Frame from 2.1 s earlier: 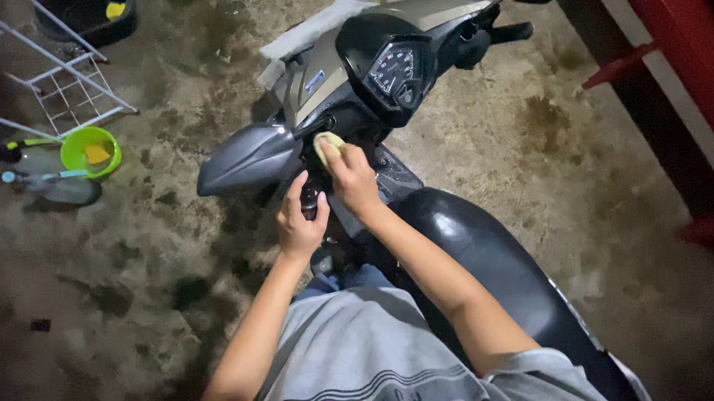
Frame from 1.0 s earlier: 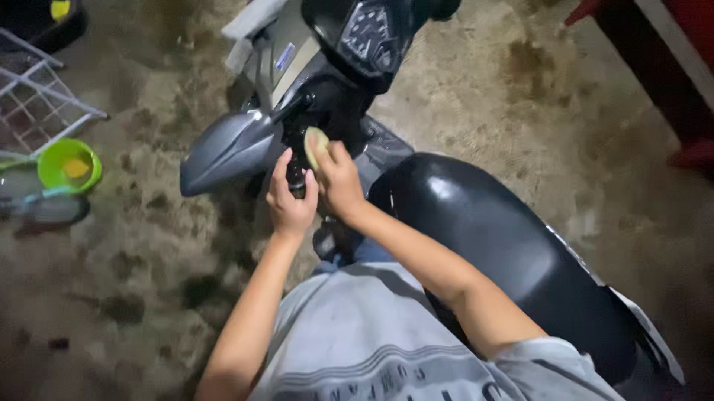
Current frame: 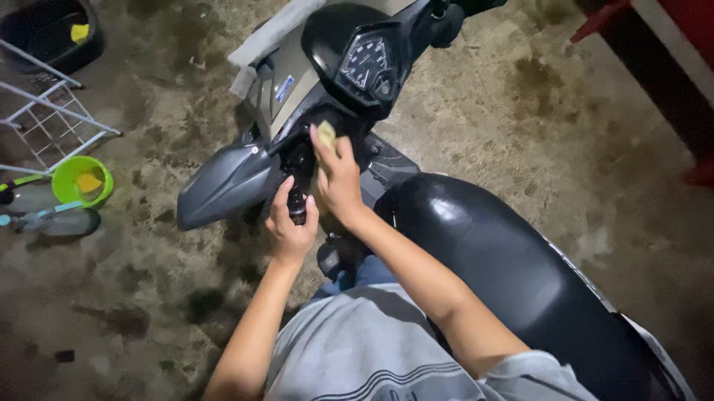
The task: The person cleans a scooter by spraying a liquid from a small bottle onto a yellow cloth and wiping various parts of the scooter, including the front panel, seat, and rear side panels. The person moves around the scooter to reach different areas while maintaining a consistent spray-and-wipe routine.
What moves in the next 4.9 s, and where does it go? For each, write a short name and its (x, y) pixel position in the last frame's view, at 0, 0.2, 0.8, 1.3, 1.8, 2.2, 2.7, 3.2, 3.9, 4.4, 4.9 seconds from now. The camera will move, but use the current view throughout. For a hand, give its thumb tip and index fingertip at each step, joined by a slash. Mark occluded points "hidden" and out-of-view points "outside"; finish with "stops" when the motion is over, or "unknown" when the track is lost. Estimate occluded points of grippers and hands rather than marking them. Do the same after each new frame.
yellow cloth: (325, 137) (337, 183) (325, 177) (375, 206) (367, 201) (320, 193) (330, 190) (349, 176) (327, 186) (344, 189) (331, 187)
small black spray bottle: (297, 205) (296, 209) (300, 218) (319, 200) (320, 205) (303, 232) (304, 226) (287, 219) (285, 215) (302, 205) (306, 209)
left hand: (311, 198)/(288, 178) (312, 200)/(290, 180) (314, 209)/(294, 190) (331, 195)/(310, 177) (330, 197)/(307, 182) (313, 221)/(288, 210) (315, 219)/(291, 205) (298, 209)/(272, 193) (297, 205)/(275, 191) (314, 201)/(292, 181) (318, 207)/(297, 187)
right hand: (322, 166)/(309, 138) (347, 186)/(340, 158) (333, 184)/(327, 158) (380, 201)/(376, 180) (372, 193)/(369, 168) (329, 186)/(317, 168) (332, 201)/(320, 180) (356, 191)/(339, 170) (332, 203)/(316, 180) (350, 181)/(349, 160) (335, 172)/(326, 162)

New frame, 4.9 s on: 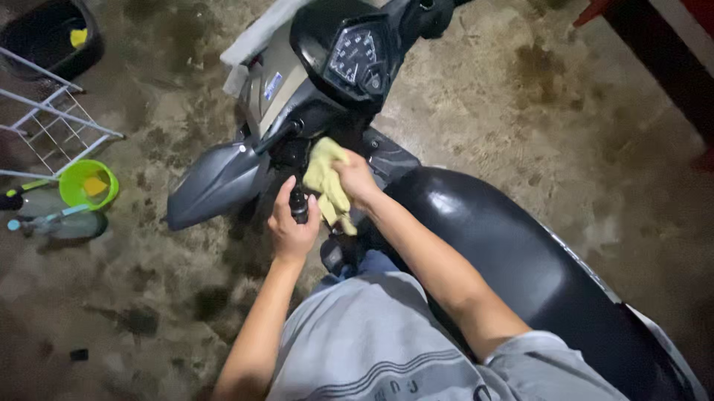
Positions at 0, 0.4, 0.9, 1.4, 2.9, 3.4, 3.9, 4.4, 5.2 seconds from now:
yellow cloth: (327, 182) (339, 181) (315, 131) (314, 135) (309, 114) (306, 120) (312, 111) (301, 101) (261, 123)
small black spray bottle: (299, 205) (303, 198) (299, 186) (305, 185) (309, 174) stops
left hand: (312, 202)/(289, 183) (316, 196)/(295, 176) (313, 180)/(290, 161) (320, 177)/(299, 157) (323, 168)/(301, 150) (323, 161)/(298, 145) (322, 162)/(299, 147) (320, 168)/(295, 153) (318, 166)/(290, 150)
right hand: (330, 167)/(321, 157) (341, 169)/(332, 157) (323, 162)/(311, 123) (323, 165)/(315, 131) (325, 147)/(301, 119) (331, 138)/(305, 112) (336, 140)/(314, 110) (321, 127)/(298, 110) (283, 132)/(263, 122)

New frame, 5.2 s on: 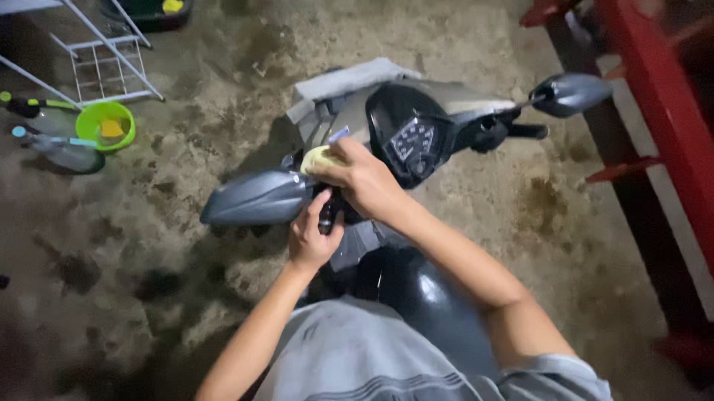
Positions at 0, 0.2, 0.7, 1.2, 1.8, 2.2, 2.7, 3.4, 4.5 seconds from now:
yellow cloth: (316, 162) (365, 146) (382, 194) (413, 227) (381, 176) (371, 163) (374, 183) (347, 163) (356, 153)
small black spray bottle: (328, 215) (327, 214) (343, 205) (367, 180) (347, 203) (343, 207) (340, 208) (329, 205) (342, 200)
left hand: (341, 215)/(326, 191) (342, 210)/(327, 187) (355, 201)/(343, 177) (375, 176)/(363, 146) (358, 205)/(348, 177) (355, 206)/(348, 174) (352, 208)/(345, 177) (339, 206)/(324, 180) (355, 202)/(343, 177)
right hand: (330, 176)/(318, 162) (365, 166)/(351, 151) (391, 186)/(378, 157) (419, 218)/(422, 186) (378, 198)/(381, 166) (372, 182)/(375, 153) (369, 203)/(375, 176) (345, 191)/(347, 162) (359, 181)/(355, 154)

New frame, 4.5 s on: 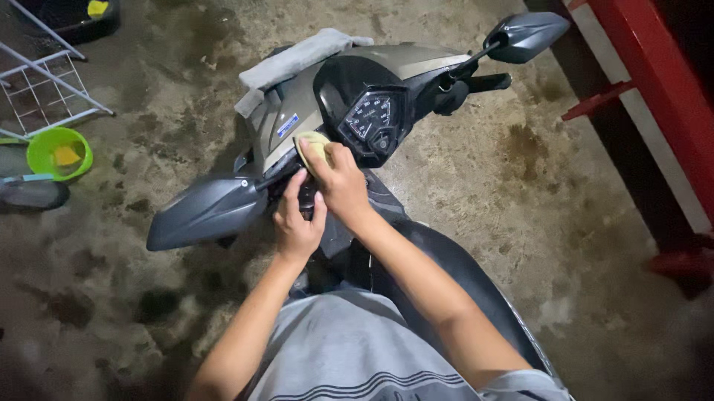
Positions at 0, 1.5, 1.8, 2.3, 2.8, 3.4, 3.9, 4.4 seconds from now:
yellow cloth: (311, 146) (440, 327) outside outside outside outside outside outside
small black spray bottle: (307, 198) (433, 288) (460, 374) outside outside outside outside outside
left hand: (321, 197)/(302, 175) (443, 296)/(456, 268) (467, 383)/(485, 362) outside outside outside outside outside
right hand: (322, 175)/(310, 147) (450, 317)/(470, 299) outside outside outside outside outside outside

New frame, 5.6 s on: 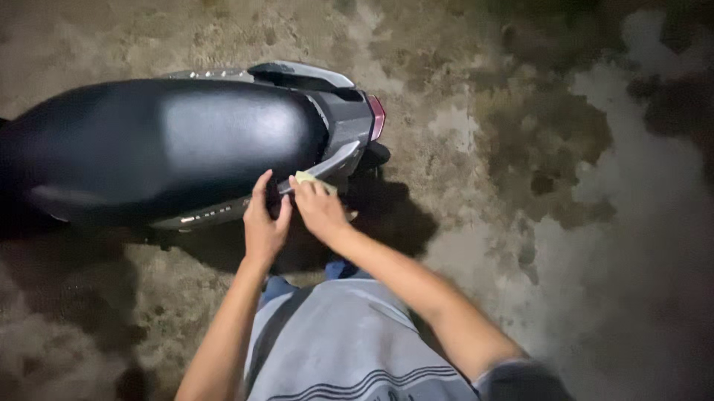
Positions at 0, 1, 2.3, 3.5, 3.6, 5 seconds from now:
yellow cloth: (312, 182) (349, 208) (273, 193) (275, 189) (283, 188) (280, 182)
small black spray bottle: (273, 198) (281, 224) (287, 233) (275, 236) (278, 233) (273, 217)
left hand: (287, 198)/(269, 171) (292, 221)/(273, 198) (295, 223)/(264, 221) (285, 225)/(253, 224) (284, 223)/(253, 221) (284, 206)/(250, 203)
right hand: (303, 204)/(295, 179) (346, 199)/(352, 179) (294, 207)/(272, 200) (293, 213)/(268, 203) (302, 215)/(283, 204) (282, 212)/(260, 198)

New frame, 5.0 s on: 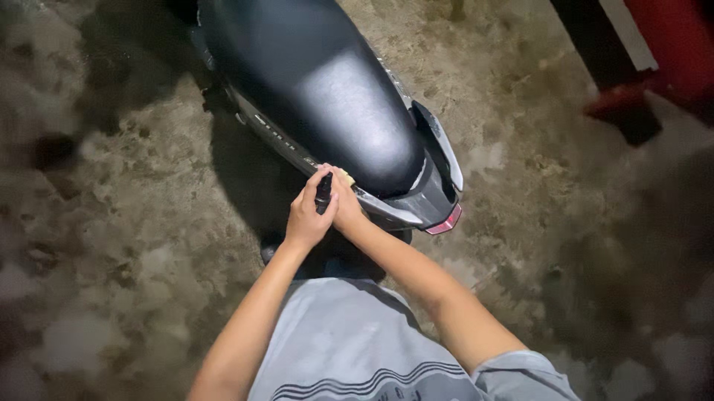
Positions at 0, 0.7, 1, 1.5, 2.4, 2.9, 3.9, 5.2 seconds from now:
yellow cloth: (344, 177) (342, 179) (340, 179) (433, 280) (541, 233) (523, 203) (446, 143) (434, 128)
small black spray bottle: (322, 193) (324, 201) (322, 218) (355, 254) (484, 224) (477, 211) (453, 199) (463, 191)
left hand: (336, 196)/(324, 169) (338, 203)/(325, 177) (336, 219)/(320, 196) (368, 256)/(355, 231) (490, 225)/(480, 203) (485, 209)/(473, 188) (461, 196)/(446, 176) (471, 189)/(458, 166)
right hand: (320, 193)/(320, 169) (322, 195)/(321, 172) (331, 205)/(325, 184) (448, 256)/(425, 244) (559, 202)/(519, 207) (536, 169)/(511, 188) (450, 152)/(442, 145) (431, 131)/(428, 127)

